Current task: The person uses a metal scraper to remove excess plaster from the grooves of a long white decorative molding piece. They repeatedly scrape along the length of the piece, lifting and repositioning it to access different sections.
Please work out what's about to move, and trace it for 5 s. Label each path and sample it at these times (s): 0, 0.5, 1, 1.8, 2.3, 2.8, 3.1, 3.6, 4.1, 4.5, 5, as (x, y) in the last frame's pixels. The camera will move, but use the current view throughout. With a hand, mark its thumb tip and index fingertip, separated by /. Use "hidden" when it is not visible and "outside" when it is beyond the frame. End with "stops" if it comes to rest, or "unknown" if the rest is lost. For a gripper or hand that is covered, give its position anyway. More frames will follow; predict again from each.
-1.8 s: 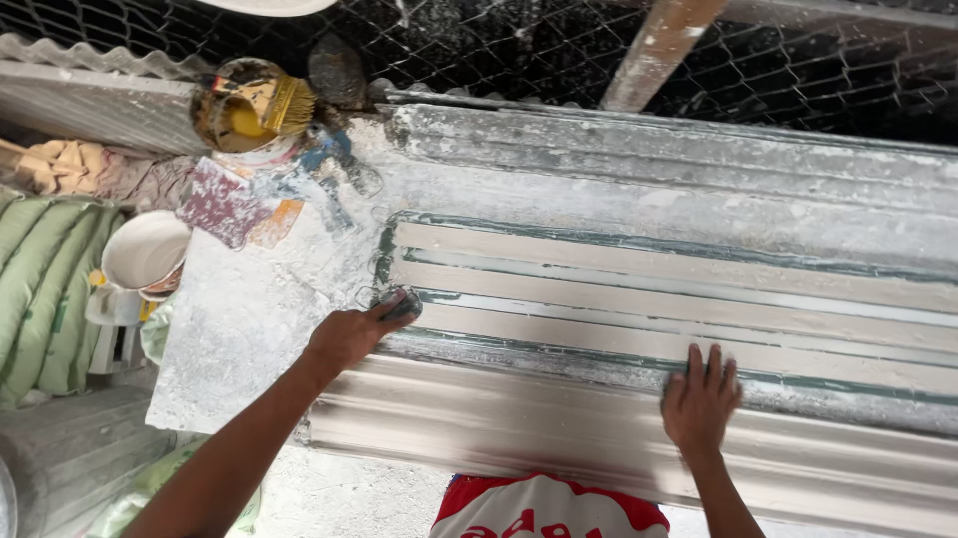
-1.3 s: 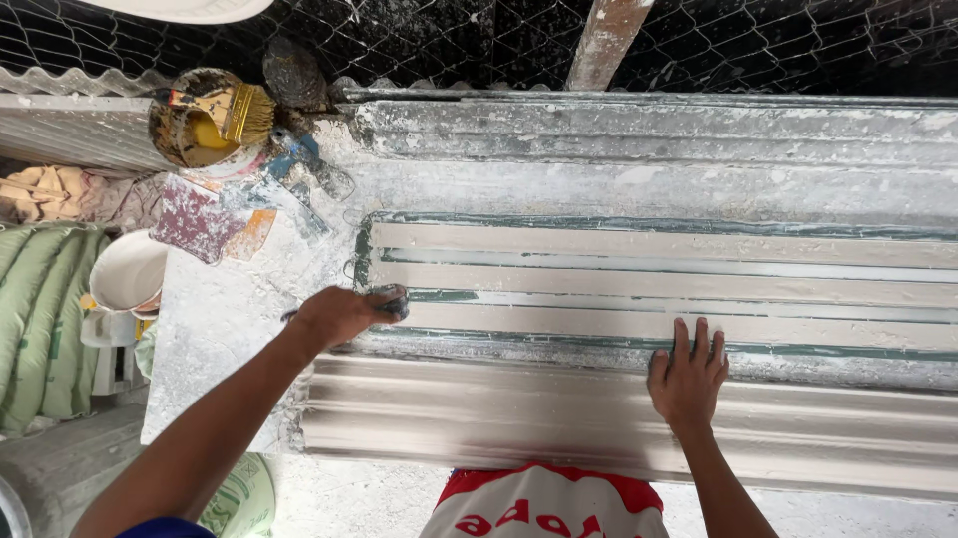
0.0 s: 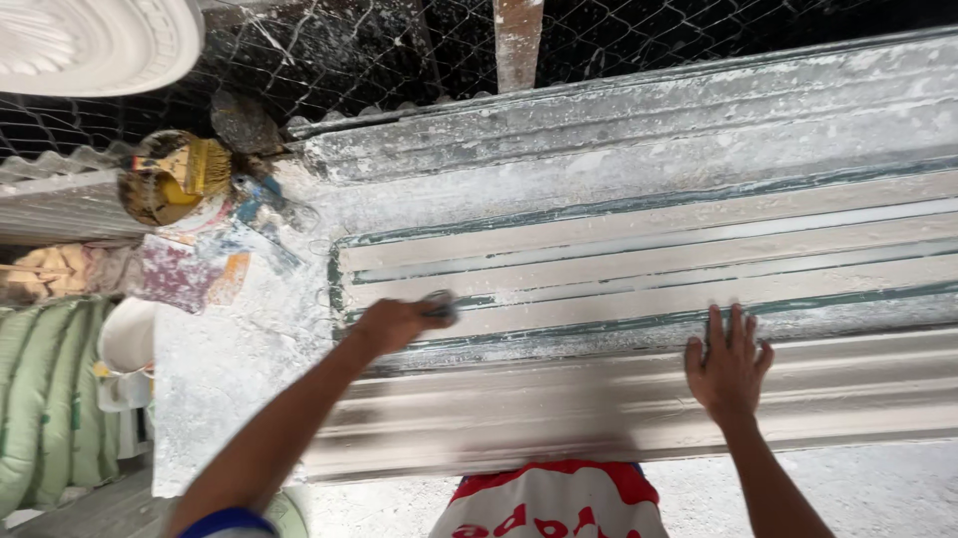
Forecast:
metal scraper: (434, 308) (474, 301) (499, 287) (495, 308) (544, 296) (602, 274) (661, 280) (652, 281) (671, 283) (738, 284) (837, 276)
left hand: (416, 325)/(454, 326) (455, 314)/(493, 318) (495, 308)/(516, 302) (478, 320)/(521, 318) (520, 312)/(562, 312) (580, 298)/(622, 293) (651, 301)/(674, 301) (658, 303)/(671, 299) (653, 299)/(686, 303) (724, 298)/(744, 305) (838, 292)/(840, 296)
right hand: (696, 338)/(718, 305) (695, 337)/(716, 303) (691, 334)/(715, 300) (701, 338)/(725, 303) (701, 340)/(728, 307) (762, 340)/(777, 310) (861, 333)/(875, 303) (873, 337)/(871, 362) (867, 338)/(883, 326) stops

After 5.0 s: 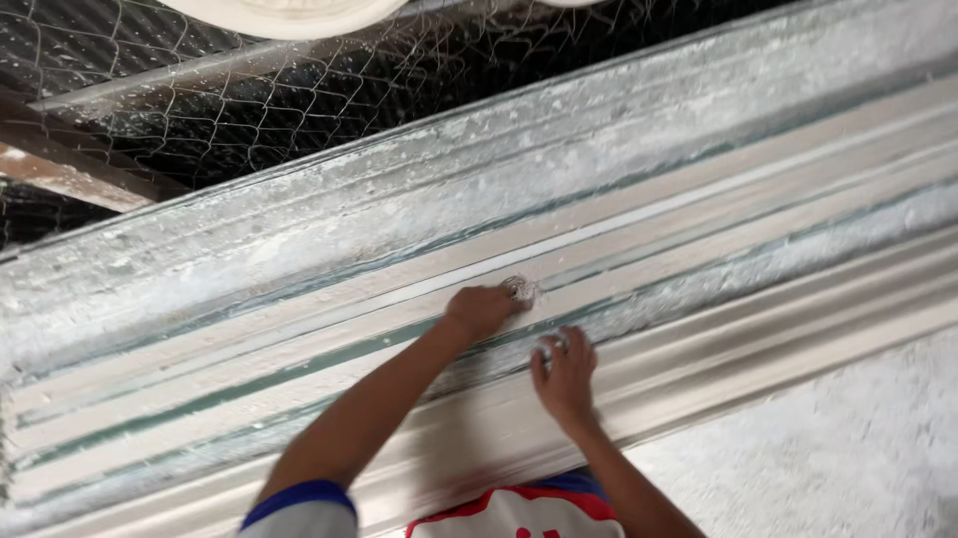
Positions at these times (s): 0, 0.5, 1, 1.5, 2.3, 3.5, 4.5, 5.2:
metal scraper: (512, 291) (507, 287) (469, 295) (477, 297) (491, 308) (663, 239) (606, 251) (681, 234)
left hand: (511, 308)/(523, 308) (508, 311)/(522, 305) (455, 319)/(488, 308) (461, 318)/(499, 309) (481, 335)/(510, 315) (655, 257)/(667, 257) (597, 273)/(630, 256) (677, 252)/(707, 236)
right hand: (536, 349)/(546, 335) (679, 287)/(689, 257) (682, 293)/(693, 260) (676, 295)/(693, 261) (684, 296)/(681, 308) (756, 276)/(765, 243) (869, 241)/(876, 211) (906, 213)/(919, 181)

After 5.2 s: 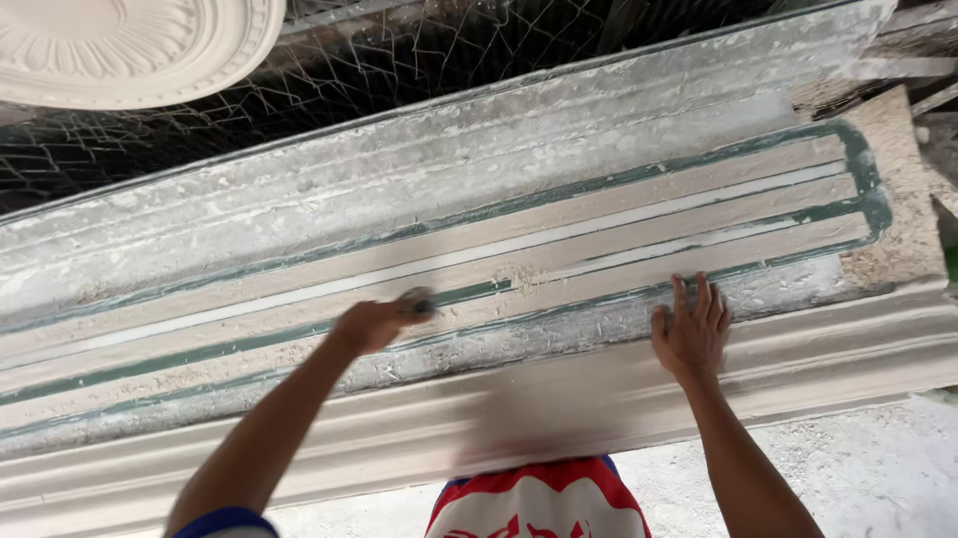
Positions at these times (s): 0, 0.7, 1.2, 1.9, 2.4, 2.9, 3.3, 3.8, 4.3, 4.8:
metal scraper: (415, 305) (540, 270) (501, 291) (589, 268) (567, 278) (659, 264) (804, 242) (772, 247) (693, 262) (746, 262)
left hand: (411, 323)/(441, 309) (525, 285)/(554, 285) (502, 309)/(521, 308) (571, 287)/(593, 288) (549, 297)/(591, 286) (634, 284)/(689, 273) (818, 266)/(803, 265) (752, 270)/(782, 265) (671, 284)/(711, 281) (727, 278)/(758, 278)
right hand: (661, 307)/(679, 273) (668, 311)/(685, 279) (668, 312)/(685, 277) (664, 311)/(682, 278) (814, 314)/(829, 283) (902, 273)/(922, 238) (902, 280)/(917, 246) (904, 284)/(928, 249) (896, 287)/(917, 254) (902, 286)/(917, 254)

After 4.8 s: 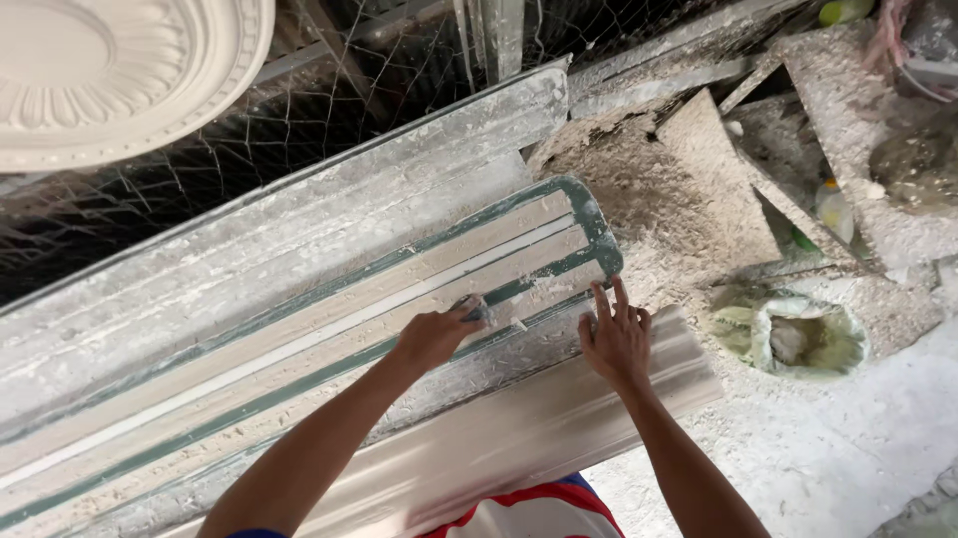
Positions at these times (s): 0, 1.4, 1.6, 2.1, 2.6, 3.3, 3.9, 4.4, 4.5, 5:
metal scraper: (469, 311) (358, 492) outside outside outside outside outside outside outside outside
left hand: (452, 329)/(482, 324) (362, 492)/(364, 480) outside outside outside outside outside outside outside outside
right hand: (587, 314)/(598, 282) (550, 327)/(550, 301) (467, 401)/(472, 390) outside/(265, 537) outside outside outside outside outside outside

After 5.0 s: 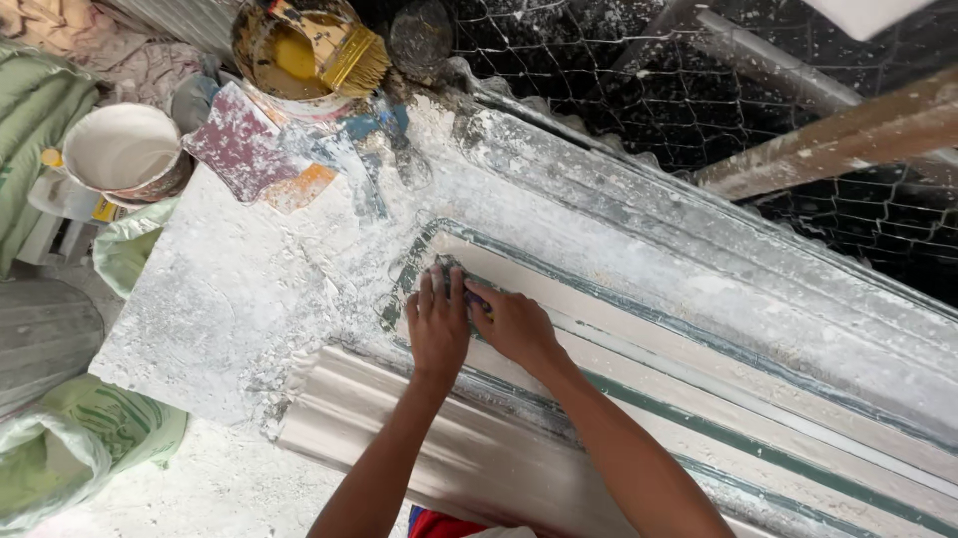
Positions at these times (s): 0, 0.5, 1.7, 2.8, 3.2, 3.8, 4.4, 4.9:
metal scraper: (455, 282) (527, 322) (524, 305) (557, 320) (569, 320) (624, 336) (684, 375) (715, 389)
left hand: (467, 306)/(459, 275) (537, 357)/(522, 313) (500, 317)/(533, 333) (527, 324)/(561, 348) (540, 334)/(572, 346) (599, 348)/(639, 364) (651, 393)/(699, 398) (690, 404)/(727, 414)
right hand: (481, 314)/(475, 290) (521, 411)/(524, 376) (709, 482)/(728, 455) (701, 485)/(724, 458) (703, 488)/(726, 463) (716, 486)/(740, 462) outside/(861, 528) outside

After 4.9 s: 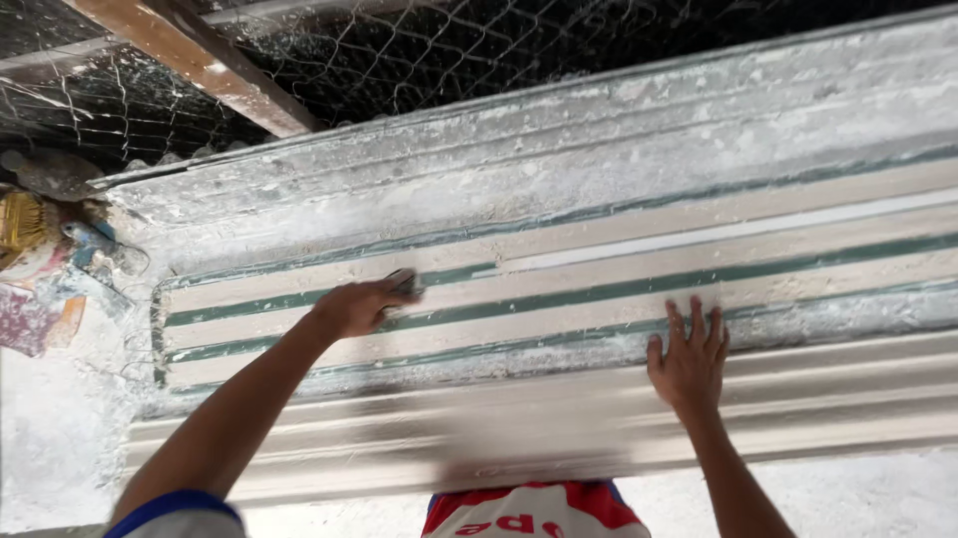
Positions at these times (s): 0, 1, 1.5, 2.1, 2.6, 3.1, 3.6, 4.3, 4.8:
metal scraper: (400, 287) (439, 279) (511, 274) (557, 255) (635, 260) (734, 259) (791, 234) (801, 240) (831, 226)
left hand: (388, 313)/(430, 299) (431, 308)/(462, 296) (496, 294)/(528, 294) (533, 278)/(572, 278) (607, 291)/(646, 281) (716, 277)/(739, 280) (761, 253)/(795, 257) (771, 263)/(808, 262) (797, 250)/(838, 247)
right hand: (659, 343)/(674, 308) (665, 352)/(674, 314) (667, 355)/(678, 317) (675, 346)/(693, 309) (785, 350)/(792, 313) (895, 323)/(906, 291) (907, 322)/(922, 289) (856, 334)/(865, 299) outside

